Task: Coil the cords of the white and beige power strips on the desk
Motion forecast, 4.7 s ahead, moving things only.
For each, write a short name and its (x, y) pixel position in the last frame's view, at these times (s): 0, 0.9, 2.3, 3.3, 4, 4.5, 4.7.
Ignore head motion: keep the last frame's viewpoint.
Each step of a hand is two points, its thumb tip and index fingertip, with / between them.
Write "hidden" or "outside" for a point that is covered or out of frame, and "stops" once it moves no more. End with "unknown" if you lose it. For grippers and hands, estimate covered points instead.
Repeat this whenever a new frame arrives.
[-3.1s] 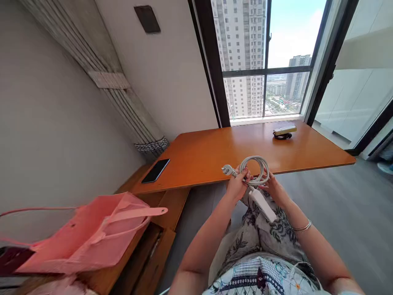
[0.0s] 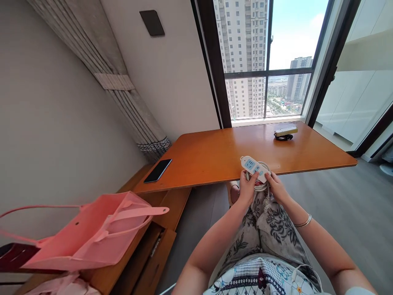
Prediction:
white power strip with white cord: (255, 169) hidden (290, 147) (286, 148) (289, 152) stops
left hand: (258, 170)/(250, 171) (248, 172)/(246, 168) (248, 173)/(249, 173) stops

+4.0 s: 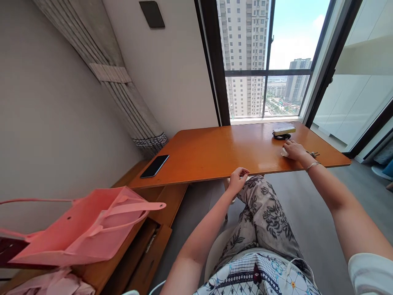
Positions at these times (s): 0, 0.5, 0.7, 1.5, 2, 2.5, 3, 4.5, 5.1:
white power strip with white cord: (286, 151) (287, 150) (287, 150) (289, 146) stops
left hand: (247, 174)/(249, 173) (247, 174)/(248, 173) (246, 174)/(248, 174) (247, 174)/(249, 175) (246, 174)/(248, 174) (234, 164)/(235, 160) (234, 165)/(230, 160) stops
right hand: (286, 152)/(283, 149) (280, 157)/(282, 144) (284, 158)/(287, 142) (293, 155)/(294, 154) (294, 155)/(293, 152) (265, 162)/(266, 158) (262, 165)/(263, 160) stops

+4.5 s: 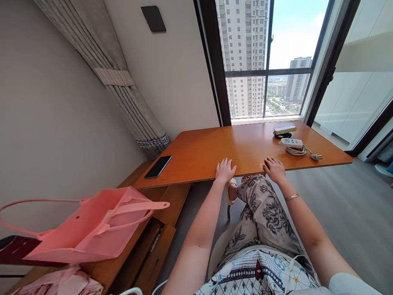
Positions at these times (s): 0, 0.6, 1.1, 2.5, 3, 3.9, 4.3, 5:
white power strip with white cord: (292, 143) (292, 143) (292, 143) (261, 149) (253, 150) (282, 133) (301, 137) (326, 142)
left hand: (235, 166)/(231, 160) (235, 165)/(231, 160) (235, 166)/(231, 160) (246, 161)/(245, 154) (251, 164)/(253, 159) (256, 163)/(251, 164) (239, 151)/(238, 158) (195, 153)/(198, 156)
right hand: (264, 165)/(263, 160) (264, 165)/(264, 160) (264, 165)/(263, 160) (260, 159)/(261, 159) (261, 153)/(259, 146) unknown

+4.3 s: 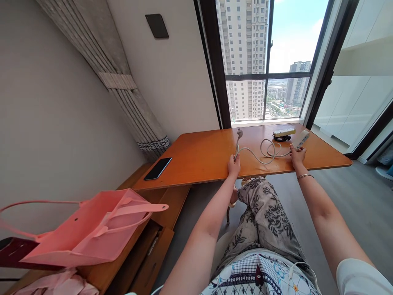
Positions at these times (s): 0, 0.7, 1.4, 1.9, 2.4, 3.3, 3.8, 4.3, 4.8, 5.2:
white power strip with white cord: (301, 139) (325, 145) (332, 151) (326, 152) (325, 151) (320, 151) stops
left hand: (239, 153)/(238, 161) (195, 155)/(198, 158) unknown

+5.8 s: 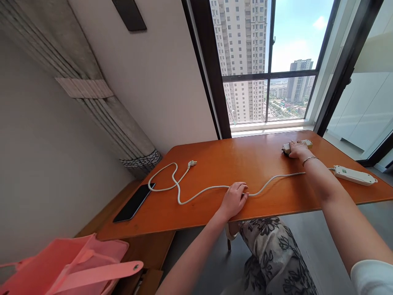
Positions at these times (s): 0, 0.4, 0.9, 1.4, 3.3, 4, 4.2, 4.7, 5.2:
white power strip with white cord: (354, 175) (354, 175) (354, 175) (354, 175) (354, 175) (354, 175) (354, 175) (329, 157) (325, 158)
beige power strip with black cord: (297, 146) (291, 146) (265, 149) (280, 171) (345, 162) (346, 166) stops
left hand: (246, 193)/(248, 189) (247, 192)/(249, 189) (252, 187)/(245, 172) (245, 160)/(250, 158) (212, 184)/(214, 174) (211, 183)/(213, 171) (211, 183)/(213, 170) (220, 187)/(226, 177) (218, 174)/(218, 174)
right hand: (289, 154)/(289, 143) (287, 152)/(288, 143) (259, 158)/(263, 141) (285, 194)/(278, 161) (342, 165)/(331, 161) (306, 164)/(302, 156) (268, 173)/(265, 164) (254, 181)/(255, 177) (256, 155)/(263, 159)

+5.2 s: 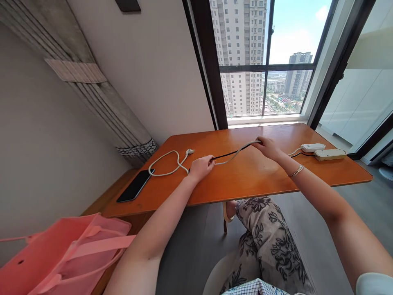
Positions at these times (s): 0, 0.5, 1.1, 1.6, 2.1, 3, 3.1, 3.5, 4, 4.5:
white power strip with white cord: (313, 147) (284, 155) (264, 160) (265, 162) (264, 158) (255, 162) (254, 162) (244, 167) (243, 167) (241, 159)
beige power strip with black cord: (330, 154) (298, 160) (292, 163) (290, 163) (283, 167) (263, 176) (263, 176) (256, 182) (251, 186) (255, 176)
left hand: (214, 161)/(214, 162) (223, 153)/(222, 155) (243, 156)/(241, 159) (260, 155)/(250, 149) (257, 150)/(259, 149) (239, 159)/(241, 159) unknown
right hand: (250, 143)/(256, 147) (252, 72)/(258, 85) (260, 42)/(262, 56) (256, 32)/(265, 51) (253, 32)/(261, 44) (296, 58)/(296, 63) (297, 63)/(295, 68) (308, 75)/(290, 93) (284, 133)/(283, 135) (273, 171)/(273, 172)

